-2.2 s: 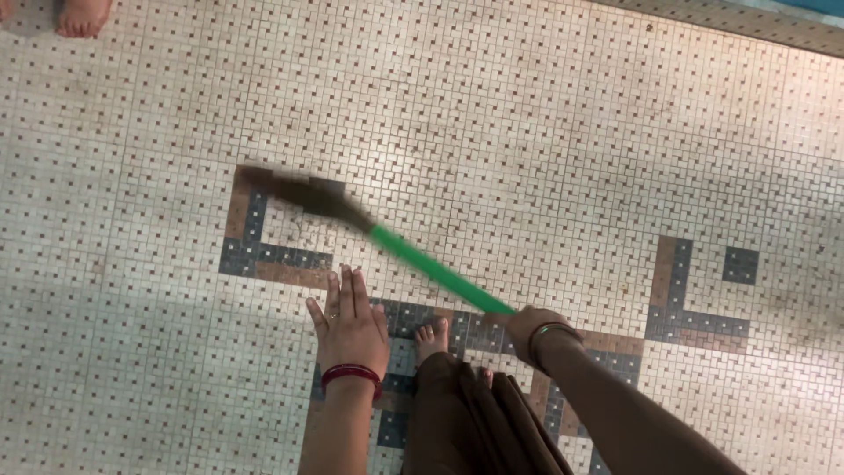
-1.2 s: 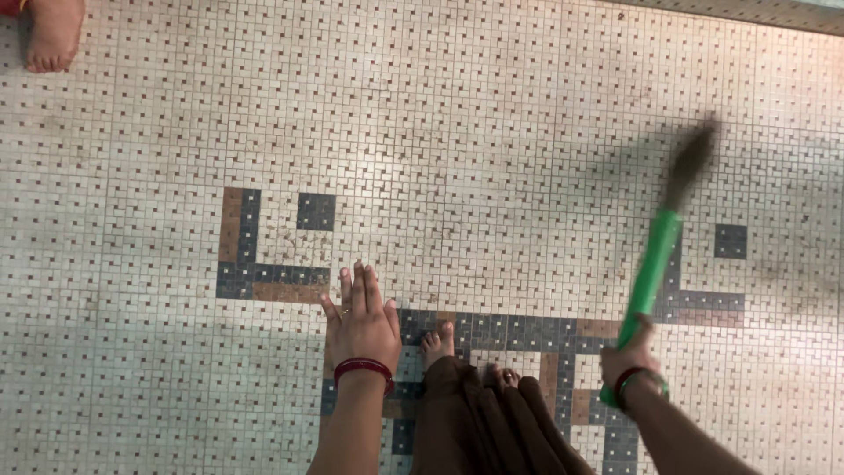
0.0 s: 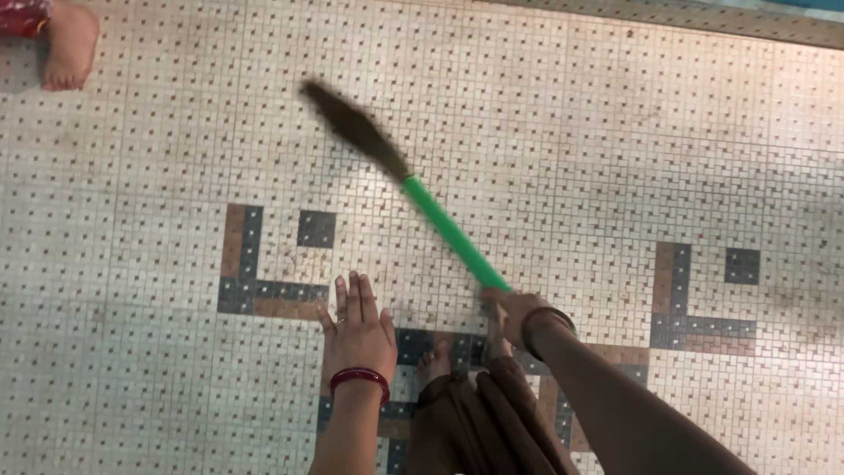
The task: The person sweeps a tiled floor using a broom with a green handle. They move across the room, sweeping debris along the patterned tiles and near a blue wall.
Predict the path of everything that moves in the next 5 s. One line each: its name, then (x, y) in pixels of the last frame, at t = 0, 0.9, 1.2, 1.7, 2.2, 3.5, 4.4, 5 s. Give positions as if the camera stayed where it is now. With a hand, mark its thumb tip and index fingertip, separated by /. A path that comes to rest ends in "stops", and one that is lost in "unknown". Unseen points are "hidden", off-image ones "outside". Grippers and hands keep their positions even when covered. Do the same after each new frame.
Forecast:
grass broom with green handle: (422, 198) (720, 226) (456, 190) (412, 309) (374, 126) (809, 191) (441, 257) (636, 175)
left hand: (386, 312)/(361, 277) (423, 273)/(399, 240) (423, 266)/(398, 234) (395, 283)/(368, 253) (403, 281)/(374, 255) (477, 200)/(458, 164) (454, 178)/(440, 141) (458, 159)/(448, 121)
right hand: (510, 329)/(480, 300) (652, 342)/(638, 338) (554, 335)/(528, 312) (461, 309)/(488, 301) (467, 204)/(444, 195) (786, 245)/(792, 231) (513, 279)/(531, 285) (676, 314)/(662, 294)

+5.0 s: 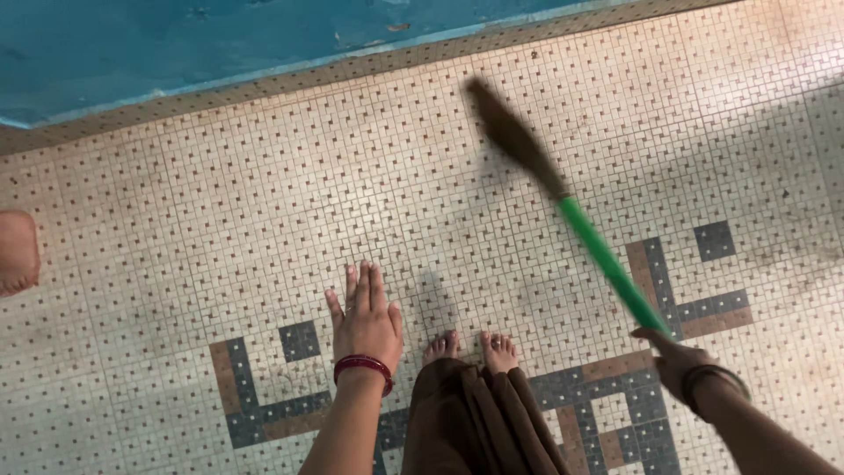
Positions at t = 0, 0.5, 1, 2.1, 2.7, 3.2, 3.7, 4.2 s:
grass broom with green handle: (578, 222) (714, 233) (416, 354) (730, 278) (562, 313) (638, 334) (809, 296) (561, 280)
left hand: (393, 304)/(373, 265) (393, 307)/(375, 268) (407, 306)/(388, 267) (535, 313)/(520, 270) (577, 322)/(560, 280) (609, 310)/(594, 266) (621, 298)/(607, 259) (586, 241)/(572, 200)
right hand: (653, 360)/(637, 336) (677, 320)/(699, 329) (557, 414)/(499, 380) (751, 389)/(737, 365) (686, 455)/(666, 435) (758, 474)/(738, 454) (785, 418)/(777, 391) (687, 396)/(645, 370)

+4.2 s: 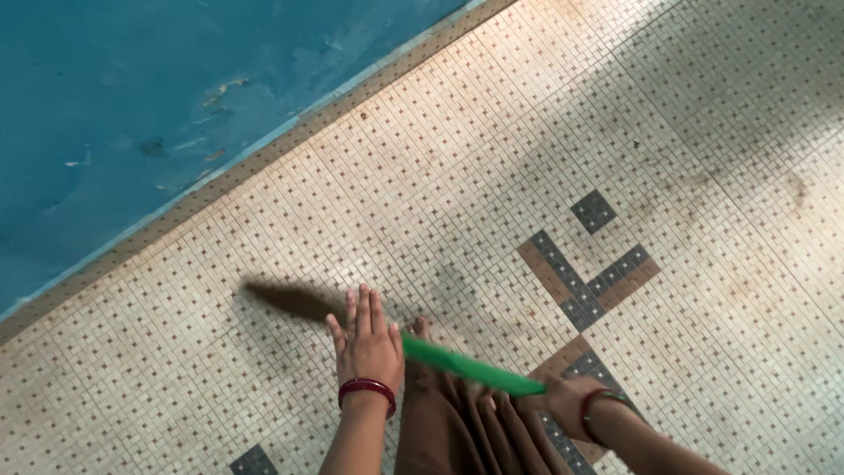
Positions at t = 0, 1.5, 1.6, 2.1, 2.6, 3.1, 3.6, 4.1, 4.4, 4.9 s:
grass broom with green handle: (415, 348) (534, 139) (568, 121) (665, 113) (489, 279) (629, 153) (699, 137) (497, 239) (526, 209) (722, 163)
left hand: (394, 323)/(371, 289) (400, 231)/(377, 200) (415, 224)/(390, 195) (464, 218)/(439, 192) (478, 200)/(453, 171) (484, 189)/(460, 161) (491, 184)/(470, 154) (493, 186)/(473, 155) (490, 186)/(471, 153) (473, 204)/(454, 170)
right hand: (554, 420)/(515, 406) (597, 230)/(584, 220) (617, 215)/(605, 206) (651, 225)/(646, 202) (581, 283)/(595, 277) (699, 271)/(668, 245) (710, 269)/(700, 241) (595, 258)/(607, 257) (635, 272)/(637, 271) (723, 277)/(712, 246)

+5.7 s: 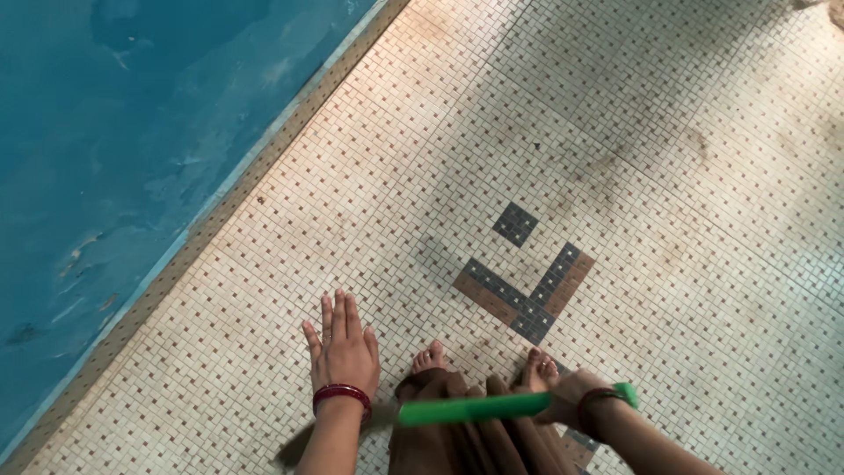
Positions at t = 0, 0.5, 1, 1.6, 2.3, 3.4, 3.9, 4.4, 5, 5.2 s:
grass broom with green handle: (429, 412) (579, 248) (606, 195) (530, 412) (728, 187) (580, 223) (604, 132) (415, 330) (425, 160) (496, 99)
left hand: (369, 329)/(346, 294) (428, 323)/(403, 290) (462, 334)/(433, 300) (497, 343)/(465, 311) (527, 310)/(499, 275) (447, 246)/(425, 210) (390, 232)/(366, 197) (374, 232)/(350, 198) (357, 205)/(326, 174) (382, 182)/(351, 152)
right hand: (567, 419)/(555, 420) (694, 370)/(648, 340) (668, 339)/(645, 308) (660, 425)/(648, 418) (762, 305)/(736, 268) (689, 345)/(647, 317) (643, 264)/(626, 233) (538, 325)/(511, 336) (524, 228)/(502, 217) (600, 175)/(560, 163)

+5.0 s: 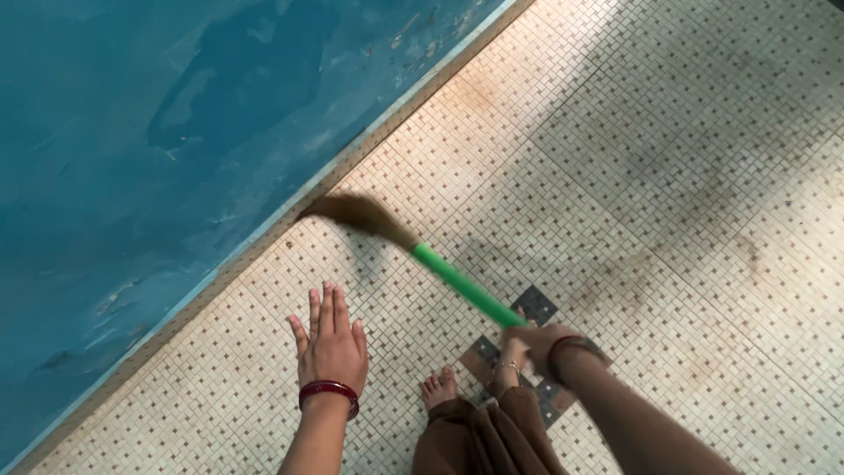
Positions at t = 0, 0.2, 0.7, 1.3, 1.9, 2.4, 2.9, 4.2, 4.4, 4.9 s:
grass broom with green handle: (439, 267) (520, 219) (674, 168) (484, 332) (678, 194) (574, 232) (572, 331) (621, 314) (666, 296) (806, 345)
left hand: (358, 323)/(334, 287) (385, 305)/(361, 269) (430, 279)/(410, 244) (462, 257)/(442, 220) (492, 233)/(470, 198) (508, 233)/(491, 196) (525, 230)/(509, 193) (529, 158)/(526, 121) (512, 143)/(510, 108) (513, 144)/(519, 108)
right hand: (526, 360)/(506, 339) (614, 325)/(575, 297) (641, 255)/(650, 225) (605, 362)/(616, 351) (721, 319)/(697, 284) (697, 367)/(659, 347) (720, 395)/(700, 389) (759, 460)/(729, 437) (725, 445)/(715, 429) (678, 373)/(706, 407)

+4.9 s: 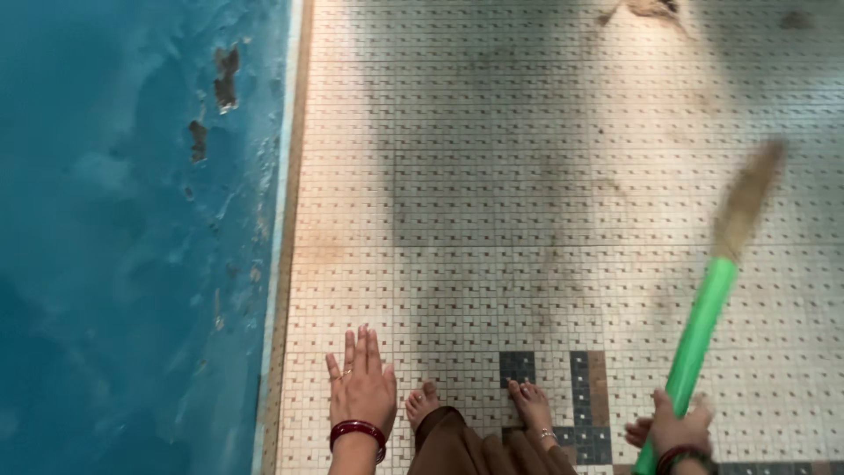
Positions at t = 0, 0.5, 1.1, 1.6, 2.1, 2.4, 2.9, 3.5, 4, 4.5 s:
grass broom with green handle: (711, 297) outside (582, 283) (669, 267) outside (653, 406) (656, 232) outside outside (712, 252)
left hand: (390, 368)/(367, 329) (429, 353)/(414, 315) (427, 351)/(416, 312) (461, 338)/(449, 299) (498, 346)/(485, 306) (523, 331)/(514, 294) (548, 342)/(535, 307) (603, 330)/(606, 289) (598, 289)/(609, 249) (571, 243)/(580, 208)
right hand: (659, 397)/(697, 400) (593, 457)/(586, 467) (517, 324)/(517, 325) (583, 354)/(601, 352) (648, 473)/(639, 466) (562, 402)/(559, 405) (639, 345)/(647, 333) outside outside (634, 318)/(645, 320)

